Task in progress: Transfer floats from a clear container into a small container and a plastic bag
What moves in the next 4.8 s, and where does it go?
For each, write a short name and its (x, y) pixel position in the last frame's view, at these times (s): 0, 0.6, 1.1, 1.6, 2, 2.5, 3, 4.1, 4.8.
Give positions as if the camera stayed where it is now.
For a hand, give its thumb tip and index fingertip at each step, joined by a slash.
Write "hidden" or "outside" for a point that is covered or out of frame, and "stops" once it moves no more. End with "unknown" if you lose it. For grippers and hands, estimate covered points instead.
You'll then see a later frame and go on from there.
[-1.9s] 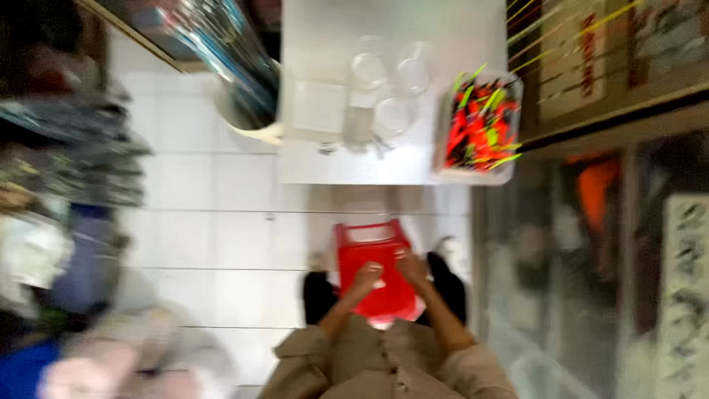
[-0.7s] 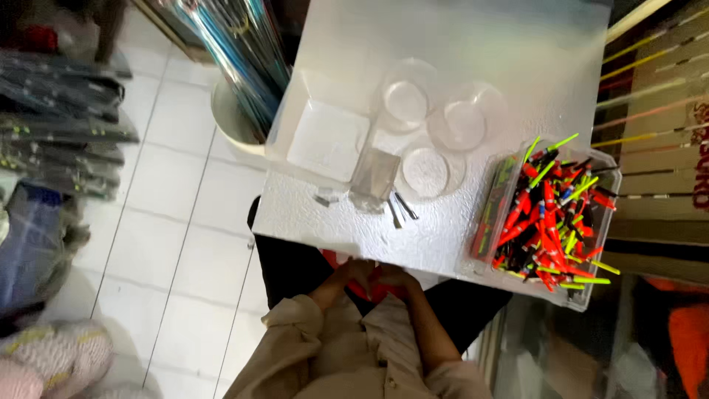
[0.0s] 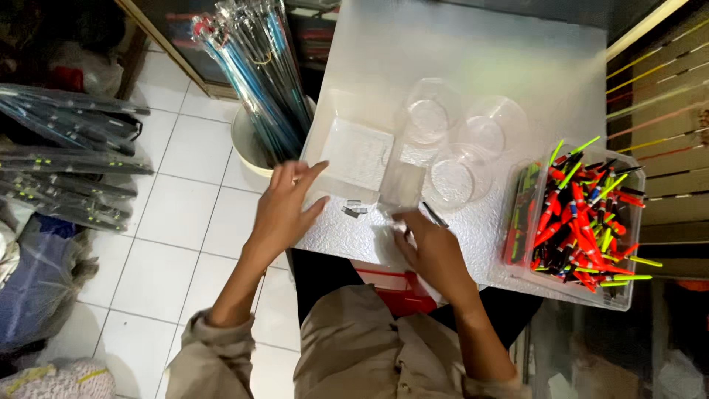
small clear plastic bag: (401, 185) (401, 185) (413, 194) (413, 211) (410, 216) (408, 209) (415, 208) (401, 192) (363, 188)
left hand: (326, 204)/(328, 167) (346, 192)/(346, 191) (374, 208)/(379, 198) (398, 219)/(408, 201) (395, 211)/(403, 206) (399, 209)/(405, 200) (411, 207)/(415, 204) (378, 231)/(389, 219) (458, 279)/(469, 266)
right hand: (397, 235)/(392, 219) (385, 207)/(379, 194) (406, 231)/(404, 212) (425, 217)/(426, 204) (420, 219)/(425, 211) (422, 210)/(418, 205) (430, 199)/(426, 199) (395, 223)/(398, 202) (542, 293)/(544, 278)

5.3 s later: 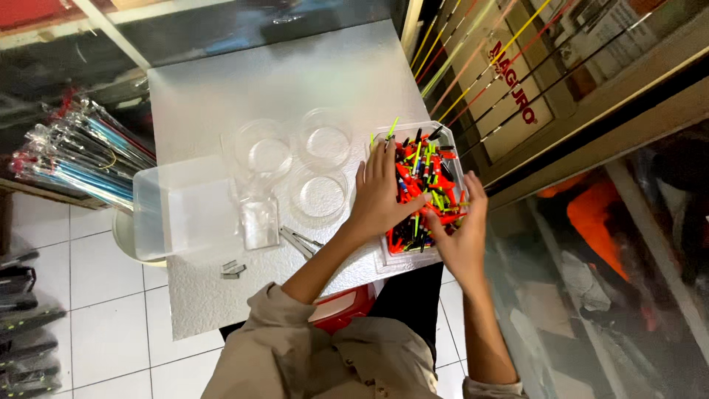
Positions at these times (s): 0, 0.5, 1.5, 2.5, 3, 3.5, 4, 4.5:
left hand: (432, 197)/(393, 140) (436, 207)/(434, 175) (432, 247)/(463, 186) (444, 219)/(418, 170) (455, 191)/(418, 168) (430, 192)/(415, 172) (427, 181)/(415, 169) (439, 217)/(411, 186)
right hand: (430, 211)/(466, 176) (443, 218)/(471, 164) (466, 205)/(489, 162) (459, 201)/(469, 174) (451, 195)/(460, 168) (442, 199)/(445, 180) (424, 247)/(426, 243) (450, 200)/(455, 197)

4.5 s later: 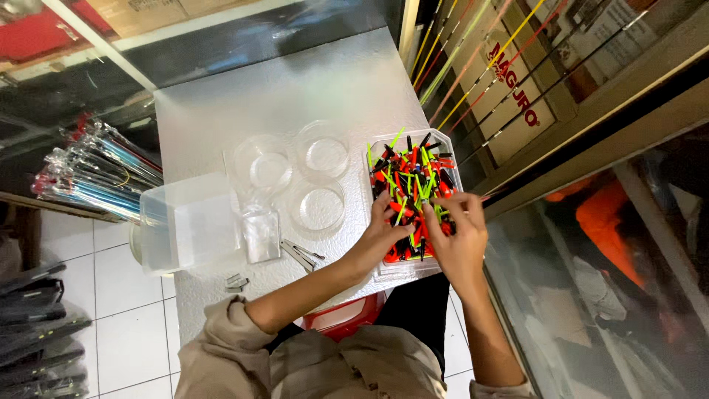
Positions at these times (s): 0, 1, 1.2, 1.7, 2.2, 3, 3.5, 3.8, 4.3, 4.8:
bunch of black and neon-yellow floats: hidden hidden hidden (400, 196) (402, 201) (407, 204) (407, 201) (402, 199) (393, 196) (387, 204)
left hand: (416, 225)/(388, 194) (430, 199)/(392, 170) (424, 198)/(394, 172) (414, 190)/(405, 171) (411, 183)/(414, 182) (426, 197)/(433, 170) (429, 200)/(404, 153) (424, 198)/(397, 154) (415, 189)/(420, 168) (410, 184)/(407, 168)
right hand: (426, 205)/(431, 202) (417, 226)/(435, 194) (413, 225)/(427, 197) (420, 226)/(425, 215) (415, 233)/(419, 221) (450, 183)/(453, 162) (435, 165)/(437, 149) (409, 186)/(405, 178) (437, 185)/(434, 171) (416, 189)/(410, 169)

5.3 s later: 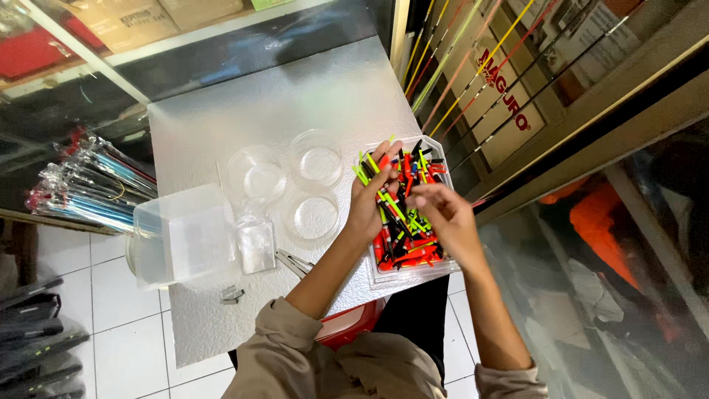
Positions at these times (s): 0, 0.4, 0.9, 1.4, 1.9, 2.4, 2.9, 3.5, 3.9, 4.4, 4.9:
bunch of black and neon-yellow floats: (379, 195) (378, 192) (411, 205) (383, 187) (372, 187) (382, 192) (367, 191) (368, 202) (381, 203) (391, 208) (387, 203)
pair of black floats with yellow tips: hidden hidden hidden hidden hidden hidden hidden hidden (423, 203) (414, 203) (407, 206)
left hand: (390, 167)/(389, 143) (384, 154)/(386, 168) (447, 193)/(435, 204) (401, 149)/(395, 171) (379, 145)/(375, 165) (386, 150)/(386, 169) (365, 147)/(365, 170) (389, 173)/(382, 182) (405, 172)/(405, 176) (410, 172)/(407, 187) (395, 171)/(393, 185)
right hand: (414, 202)/(411, 185) (397, 216)/(393, 205) (448, 209)/(445, 203) (421, 228)/(421, 210) (410, 225)/(405, 220) (401, 221)/(397, 213) (393, 239)/(396, 210) (412, 209)/(421, 190) (422, 196)/(436, 183) (409, 202)/(421, 188) (404, 203)/(414, 189)

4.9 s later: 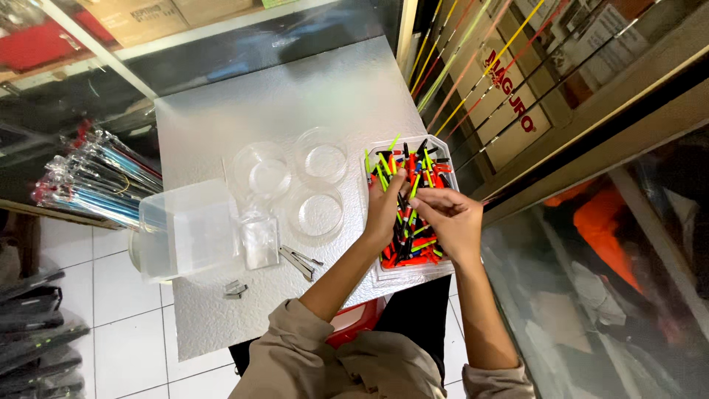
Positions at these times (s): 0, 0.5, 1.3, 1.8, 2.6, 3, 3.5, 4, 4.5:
bunch of black and neon-yellow floats: (390, 199) (351, 209) (257, 289) (261, 285) (290, 259) (292, 250) (297, 247) (276, 251) (281, 250)
pair of black floats with yellow tips: (411, 202) (389, 191) (311, 202) (319, 204) (262, 227) stops
black float with yellow tip: hidden hidden hidden hidden hidden (279, 241) (293, 238) (301, 202) (321, 219)
orange-red float: hidden hidden (247, 258) (251, 253) (290, 227) (292, 218) (300, 217) (276, 222) (282, 224)
left hand: (399, 168)/(397, 182) (356, 178)/(361, 193) (249, 257)/(258, 259) (255, 253)/(263, 255) (278, 223)/(304, 229) (286, 216)/(303, 225) (296, 214)/(312, 221) (271, 216)/(288, 222) (277, 219)/(295, 220)
right hand: (407, 200)/(418, 187) (401, 190)/(418, 165) (336, 181)/(333, 160) (331, 187)/(330, 174) (297, 231)/(288, 219) (294, 224)/(286, 207) (308, 211)/(306, 204) (337, 169)/(336, 162) (338, 189)/(332, 186)

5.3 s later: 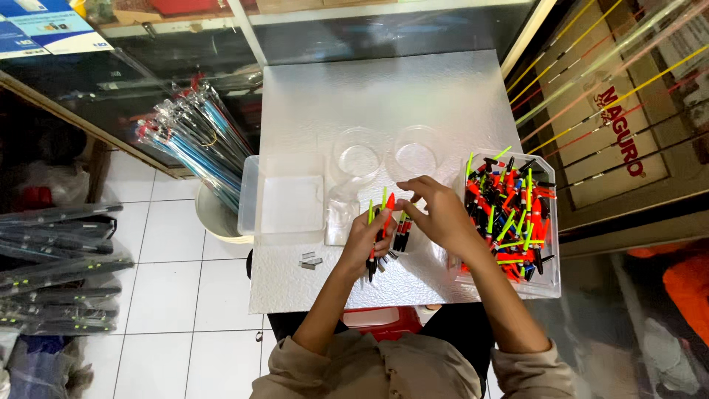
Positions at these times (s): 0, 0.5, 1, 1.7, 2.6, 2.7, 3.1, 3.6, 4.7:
bunch of black and neon-yellow floats: (376, 235) (371, 232) (377, 221) (372, 220) (374, 225) (377, 225) (373, 236) (358, 235) (370, 229)
orange-red float: (389, 208) (402, 213) (416, 204) (419, 154) (415, 180) stops
black float with yellow tip: hidden hidden hidden hidden hidden (385, 210) (404, 187) (405, 222) (402, 228)
round clear plastic cup: (415, 154) (415, 154) (415, 154) (415, 154) (418, 175) stops
left hand: (388, 203)/(398, 219) (395, 210)/(395, 215) (395, 188)/(397, 189) (381, 190)/(387, 192) (388, 198)/(393, 199) (393, 198)/(399, 201) (381, 198)/(396, 213) (361, 199)/(369, 205) (356, 195)/(366, 188)
right hand: (402, 204)/(396, 188) (406, 216)/(408, 206) (413, 209)/(406, 179) (420, 145)/(421, 136) (406, 167)/(402, 159) (397, 179)/(392, 176) (423, 169)/(415, 161) (412, 211)/(408, 198) (400, 233)/(399, 203)

